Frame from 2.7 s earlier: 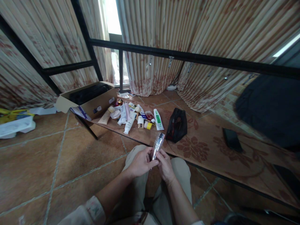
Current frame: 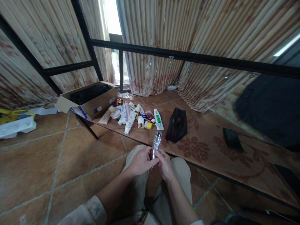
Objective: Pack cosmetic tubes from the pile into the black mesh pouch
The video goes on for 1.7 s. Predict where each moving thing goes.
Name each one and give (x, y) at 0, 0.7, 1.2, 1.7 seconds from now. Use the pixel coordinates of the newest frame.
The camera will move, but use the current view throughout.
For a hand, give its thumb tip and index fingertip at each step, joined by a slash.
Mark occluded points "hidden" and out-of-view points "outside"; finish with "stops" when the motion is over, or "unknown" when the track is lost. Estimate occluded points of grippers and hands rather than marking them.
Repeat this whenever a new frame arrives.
left hand: (157, 160)/(156, 155) (157, 158)/(156, 155) (154, 152)/(156, 154) (153, 153)/(155, 151)

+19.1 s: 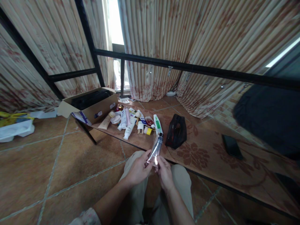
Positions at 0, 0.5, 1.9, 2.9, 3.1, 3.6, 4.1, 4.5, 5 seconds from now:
shiny silver cosmetic tube: (156, 150) (156, 150) (150, 146) (148, 146) (147, 146) (151, 155) (159, 154) (164, 148) (162, 141)
left hand: (152, 163)/(153, 151) (153, 163)/(154, 152) (146, 154)/(144, 146) (144, 153)/(142, 146) (143, 153)/(142, 147) (136, 154)/(140, 150) (150, 141)/(152, 140) (167, 158)/(168, 154) (160, 148)/(161, 144)
right hand: (158, 157)/(155, 161) (158, 157)/(155, 162) (152, 162)/(149, 171) (150, 163)/(146, 164) (150, 164)/(148, 173) (159, 161)/(169, 148) (157, 162)/(158, 156) (173, 155)/(162, 166) (160, 156)/(156, 157)

